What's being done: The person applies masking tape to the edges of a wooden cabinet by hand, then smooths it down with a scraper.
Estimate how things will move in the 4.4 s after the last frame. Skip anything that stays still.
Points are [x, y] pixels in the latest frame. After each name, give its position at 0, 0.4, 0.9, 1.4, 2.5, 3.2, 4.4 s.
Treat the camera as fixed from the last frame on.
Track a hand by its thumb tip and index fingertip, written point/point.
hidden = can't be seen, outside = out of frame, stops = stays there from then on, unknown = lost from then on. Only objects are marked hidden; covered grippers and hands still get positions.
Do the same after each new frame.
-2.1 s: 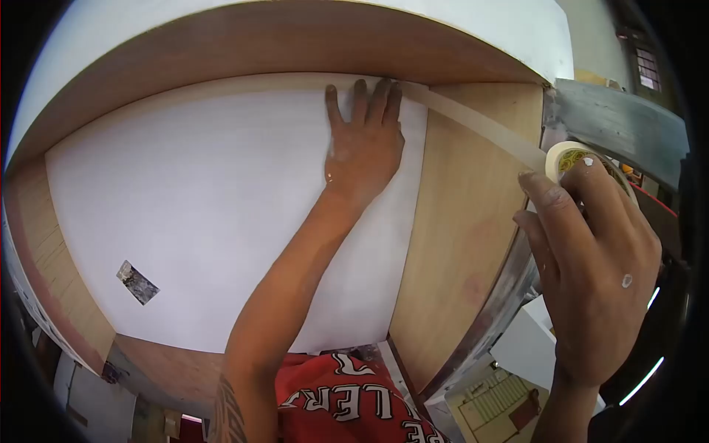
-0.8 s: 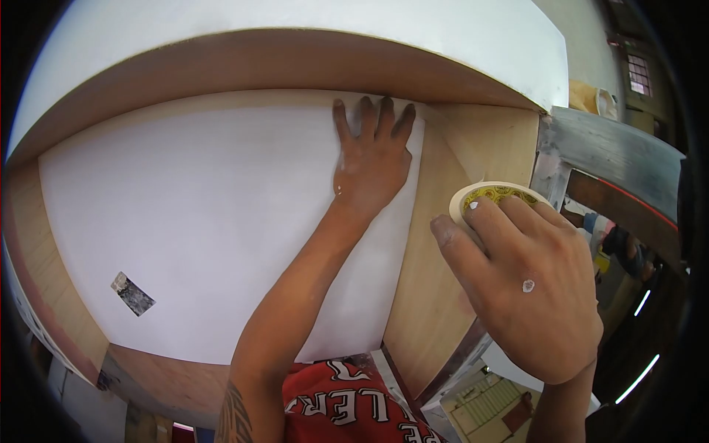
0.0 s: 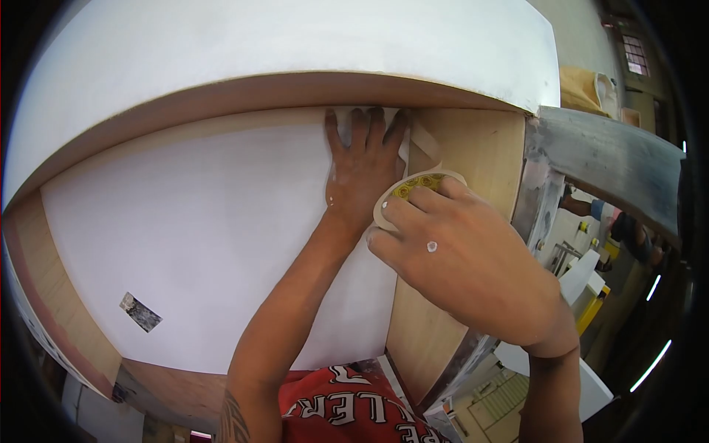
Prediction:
roll of beige masking tape: [419, 198] [394, 204] [398, 204] [438, 159] [468, 191] [482, 214] [491, 187]
paint-stained metal scraper: [141, 312] [141, 312] [141, 312] [141, 312] [146, 325] [385, 142] [391, 140]
left hand: [392, 157]/[402, 115] [389, 147]/[398, 111] [392, 153]/[400, 113] [396, 149]/[401, 111] [148, 331]/[126, 308] [379, 136]/[371, 125] [385, 143]/[374, 145]
right hand: [416, 260]/[405, 248] [405, 263]/[395, 259] [416, 260]/[398, 254] [452, 213]/[435, 193] [486, 215]/[475, 180] [500, 220]/[495, 203] [504, 192]/[513, 145]

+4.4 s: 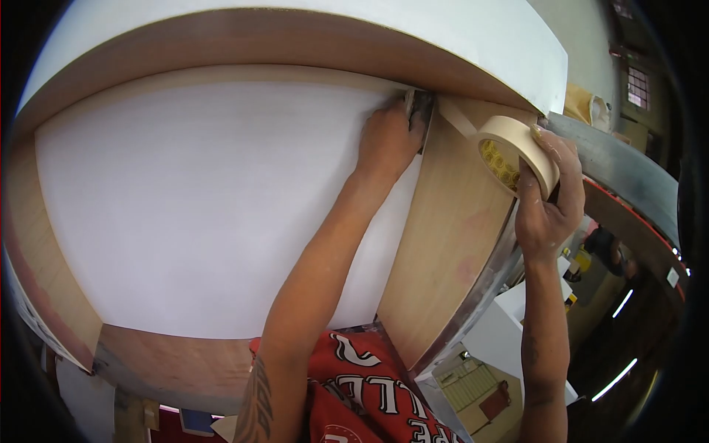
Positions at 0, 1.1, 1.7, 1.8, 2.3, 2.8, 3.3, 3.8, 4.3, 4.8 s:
roll of beige masking tape: [517, 158] [494, 176] [480, 160] [490, 149] [415, 308] [584, 354] outside [382, 409] [395, 325] [380, 320]
paint-stained metal scraper: [419, 116] [419, 116] [419, 109] [417, 108] [419, 109] [303, 268] [246, 303] stops
left hand: [417, 117]/[405, 117] [419, 113]/[405, 117] [415, 116]/[409, 118] [415, 114]/[408, 116] [416, 115]/[408, 114] [300, 275]/[282, 258] [255, 284]/[292, 273] [321, 311]/[329, 295] [438, 124]/[420, 107] [449, 112]/[444, 101]
right hand: [523, 165]/[539, 131] [505, 191]/[495, 144] [474, 166]/[513, 156] [467, 145]/[511, 144] [418, 342]/[437, 329] [585, 392]/[601, 335] outside [377, 417]/[385, 413] [392, 327]/[396, 315] [371, 336]/[387, 320]

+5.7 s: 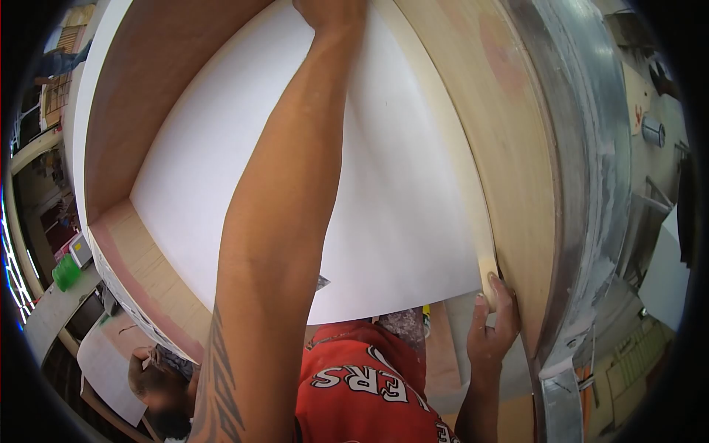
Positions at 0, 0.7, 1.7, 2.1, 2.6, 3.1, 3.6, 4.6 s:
roll of beige masking tape: [489, 282] [486, 279] [490, 311] [491, 307] [493, 300] [491, 296] [490, 298] [486, 303]
left hand: outside outside outside outside outside outside [377, 15]/outside [406, 35]/outside
right hand: [482, 299]/[492, 276] [478, 296]/[488, 274] [484, 324]/[494, 301] [486, 309]/[497, 285] [490, 299]/[501, 276] [488, 300]/[499, 276] [484, 298]/[496, 274] [481, 299]/[494, 276]

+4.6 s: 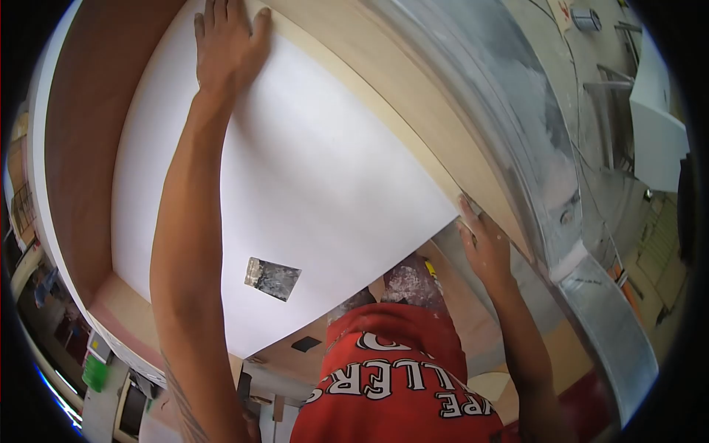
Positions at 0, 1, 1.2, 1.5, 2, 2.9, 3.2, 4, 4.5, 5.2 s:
roll of beige masking tape: [468, 229] [477, 221] [477, 222] [475, 221] [471, 219] [474, 225] [475, 227] [476, 226] [472, 225] [473, 205]
left hand: [265, 12]/outside [368, 118]/[360, 69] [369, 119]/[362, 72] [368, 119]/[365, 81] [418, 191]/[432, 155] [441, 223]/[459, 193] [442, 224]/[459, 194] [441, 224]/[460, 195] [441, 225]/[463, 199] [253, 179]/[231, 144]
right hand: [462, 228]/[462, 197] [472, 225]/[470, 200] [472, 226]/[470, 200] [469, 225]/[467, 200] [464, 222]/[465, 198] [471, 230]/[473, 212] [471, 231]/[474, 214] [470, 231]/[473, 212] [467, 227]/[471, 209] [463, 204]/[475, 188]

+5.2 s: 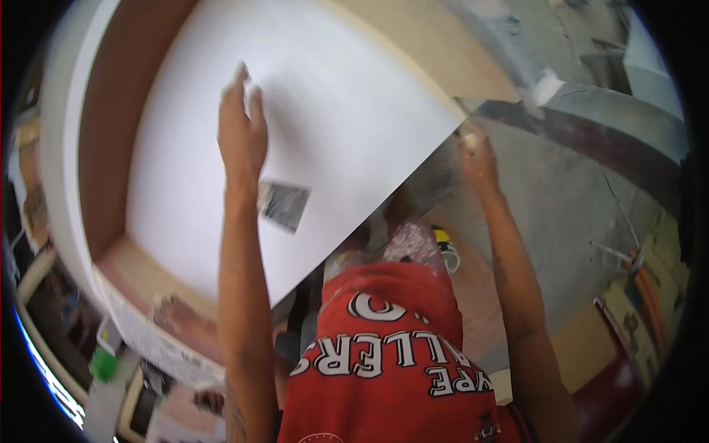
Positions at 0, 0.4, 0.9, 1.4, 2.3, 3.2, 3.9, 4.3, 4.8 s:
roll of beige masking tape: [471, 142] [476, 106] [462, 96] [462, 97] [461, 97] [462, 97] [461, 96] [462, 97] [460, 196]
paint-stained metal scraper: [282, 205] [318, 172] [451, 79] [455, 79] [452, 80] [445, 79] [443, 79] [441, 78] [365, 66]
left hand: [259, 89]/[244, 67] [306, 179]/[289, 175] [429, 72]/[426, 65] [438, 72]/[432, 62] [437, 74]/[431, 64] [434, 73]/[426, 63] [434, 73]/[427, 62] [434, 73]/[426, 62] [365, 61]/[352, 53]
right hand: [461, 142]/[470, 124] [473, 109]/[481, 97] [461, 94]/[457, 88] [460, 95]/[454, 92] [458, 94]/[453, 91] [460, 94]/[454, 90] [459, 93]/[454, 91] [460, 93]/[456, 89] [458, 188]/[451, 188]

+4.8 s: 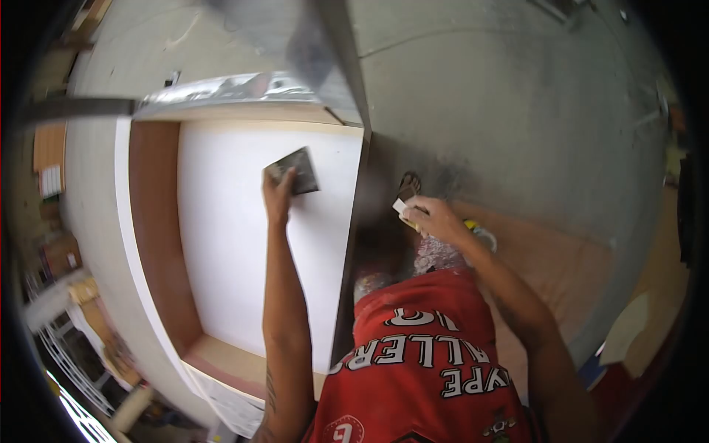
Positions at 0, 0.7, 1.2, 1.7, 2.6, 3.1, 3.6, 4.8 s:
roll of beige masking tape: [413, 217] [360, 330] [354, 351] [357, 365] [371, 372] [368, 372] [386, 370] [377, 353]
paint-stained metal scraper: [294, 173] [288, 202] stops
left hand: [294, 166]/[287, 163] [344, 341]/[339, 323] [348, 364]/[350, 361] [349, 395]/[347, 393] [368, 374]/[371, 369] [365, 374]/[367, 369] [382, 372]/[385, 369] [367, 354]/[382, 349]
right hand: [405, 213]/[404, 215] [351, 340]/[356, 325] [353, 363]/[358, 349] [352, 374]/[357, 367] [349, 394]/[353, 387] [340, 377]/[343, 360] [361, 375]/[365, 369] [350, 382]/[344, 376]

